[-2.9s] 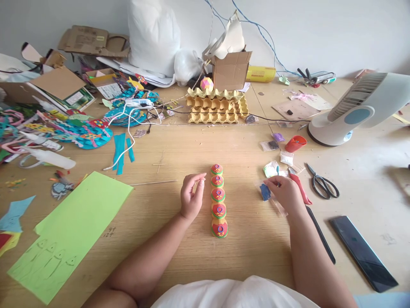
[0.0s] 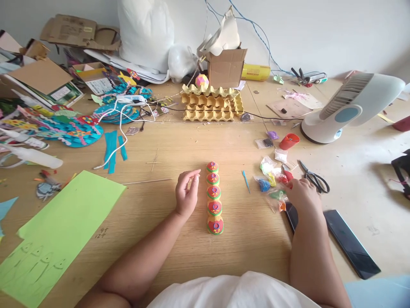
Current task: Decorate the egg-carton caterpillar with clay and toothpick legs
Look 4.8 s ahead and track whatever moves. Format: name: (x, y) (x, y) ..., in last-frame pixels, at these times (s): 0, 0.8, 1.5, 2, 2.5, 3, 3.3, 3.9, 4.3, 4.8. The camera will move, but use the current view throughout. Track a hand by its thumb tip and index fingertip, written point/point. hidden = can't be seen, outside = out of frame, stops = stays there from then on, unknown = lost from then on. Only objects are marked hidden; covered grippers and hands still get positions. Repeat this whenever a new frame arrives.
egg-carton caterpillar: (214, 198) (214, 198) (214, 198) (214, 198) (214, 198) (214, 198) (214, 198) (212, 193) (210, 179) (211, 177)
bag of dark green clay: (279, 194) (281, 169) (278, 172) (274, 184) stops
bag of light green clay: (265, 165) (265, 165) (265, 165) (265, 165) (261, 164) (267, 155) (274, 146) (226, 172) (224, 160) (228, 159)
right hand: (289, 187)/(287, 188) (294, 171)/(297, 173) (289, 174)/(287, 170) (282, 173)/(283, 169) (259, 164)/(263, 163) (268, 157)/(267, 156) (278, 149)/(274, 140) (233, 169)/(230, 166) (229, 161)/(229, 157) (234, 160)/(234, 157)

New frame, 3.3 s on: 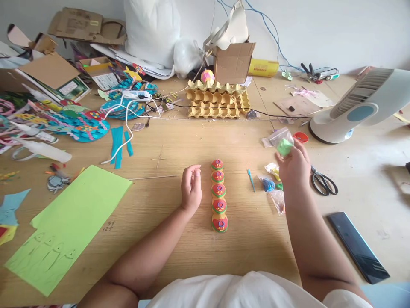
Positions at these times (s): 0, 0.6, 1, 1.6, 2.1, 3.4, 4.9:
egg-carton caterpillar: (218, 194) (217, 191) (216, 178) stops
bag of light green clay: (283, 145) (232, 171) (230, 158) (234, 157) (229, 190) (234, 192) (236, 190)
left hand: (197, 172)/(200, 168) (202, 175)/(204, 167) (203, 174)/(205, 166) (203, 174)/(206, 167) (220, 192)/(222, 191) (225, 196)/(226, 197) (227, 199)/(233, 197)
right hand: (286, 148)/(282, 139) (239, 168)/(236, 165) (235, 159)/(235, 155) (240, 158)/(240, 156) (235, 187)/(236, 187) (235, 192)/(234, 187) (232, 203)/(229, 207)

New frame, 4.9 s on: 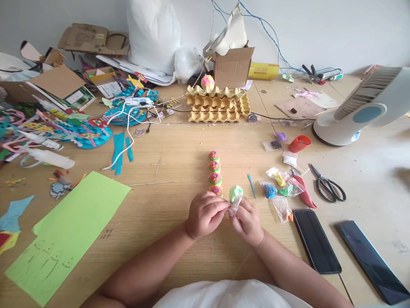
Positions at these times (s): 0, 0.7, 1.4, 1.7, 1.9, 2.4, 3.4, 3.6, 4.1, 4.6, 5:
left hand: (225, 207)/(231, 204) (220, 202)/(225, 202) (219, 195)/(222, 195) (221, 195)/(221, 196) (222, 196)/(221, 198) (221, 196)/(222, 197) (223, 197)/(225, 196) (223, 198)/(225, 196) (225, 199)/(224, 200) (222, 198)/(225, 192) (224, 201)/(226, 198)
right hand: (231, 211)/(228, 215) (230, 211)/(233, 219) (239, 192)/(238, 194) (233, 195)/(234, 191) (231, 196)/(232, 195) (231, 198)/(231, 199) (230, 199)/(229, 198) (230, 200)/(228, 199) (230, 199)/(229, 199) (237, 193)/(234, 195) (237, 196)/(236, 194)

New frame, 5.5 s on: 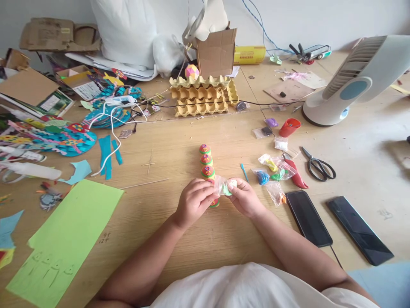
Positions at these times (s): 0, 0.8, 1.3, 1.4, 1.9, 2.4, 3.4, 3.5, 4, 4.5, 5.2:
bag of light green clay: (225, 186) (225, 187) (225, 187) (225, 188) (225, 193) (225, 189) (222, 188) (224, 187) (234, 182) stops
clear bag of toothpicks: hidden hidden hidden hidden hidden hidden hidden hidden hidden (288, 154) (248, 178)
left hand: (217, 194)/(218, 192) (217, 194)/(217, 196) (215, 192)/(217, 192) (215, 193)/(217, 193) (219, 196)/(214, 196) (218, 192)/(213, 194) (214, 187)/(215, 188) (214, 186)/(216, 186) (204, 179)/(208, 178) (204, 179)/(207, 179) (208, 184)/(212, 182)
right hand: (229, 186)/(229, 186) (226, 188)/(225, 188) (227, 188)/(225, 188) (226, 189)/(224, 189) (223, 193)/(220, 192) (226, 187)/(225, 187) (226, 184)/(224, 185) (229, 181)/(227, 183) (252, 166)/(251, 164) (295, 156)/(291, 155) (254, 176)/(253, 182)

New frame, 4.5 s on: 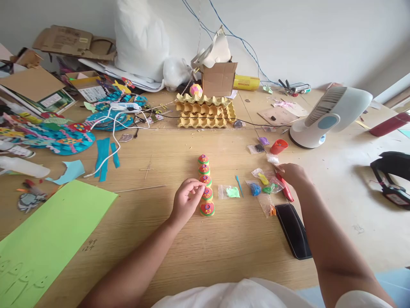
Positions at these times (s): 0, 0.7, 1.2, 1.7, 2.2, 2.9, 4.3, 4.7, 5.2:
clear bag of toothpicks: (277, 169) (243, 188) (221, 205) (222, 227) (226, 229) (226, 232) (220, 222) (221, 224) (220, 219)
left hand: (202, 187)/(205, 187) (206, 192)/(210, 190) (214, 201)/(210, 210) (212, 213)/(207, 222) (216, 215)/(207, 224) (212, 220)/(203, 225) (213, 207)/(212, 212) (216, 207)/(219, 206) (216, 204)/(216, 210)
right hand: (282, 172)/(279, 171) (249, 186)/(247, 192) (224, 198)/(222, 203) (216, 219)/(217, 228) (215, 223)/(219, 226) (217, 223)/(218, 230) (218, 209)/(219, 214) (219, 211)/(220, 216) (221, 207)/(220, 213)

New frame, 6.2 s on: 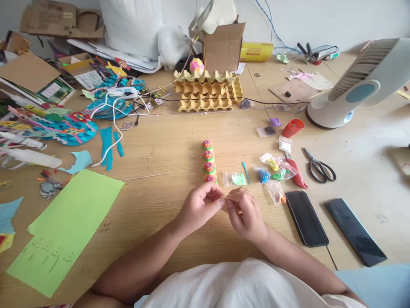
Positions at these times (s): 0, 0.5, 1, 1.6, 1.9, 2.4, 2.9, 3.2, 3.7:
left hand: (224, 199)/(222, 199) (220, 196)/(221, 200) (216, 199)/(217, 204) (219, 196)/(221, 200) (218, 196)/(219, 200) (221, 195)/(229, 193) (221, 197)/(224, 200) (220, 197)/(223, 202) (221, 198)/(221, 204)
right hand: (229, 203)/(226, 204) (224, 201)/(223, 206) (223, 204)/(219, 207) (223, 202)/(220, 202) (221, 203)/(218, 202) (224, 198)/(225, 205) (224, 201)/(225, 208) stops

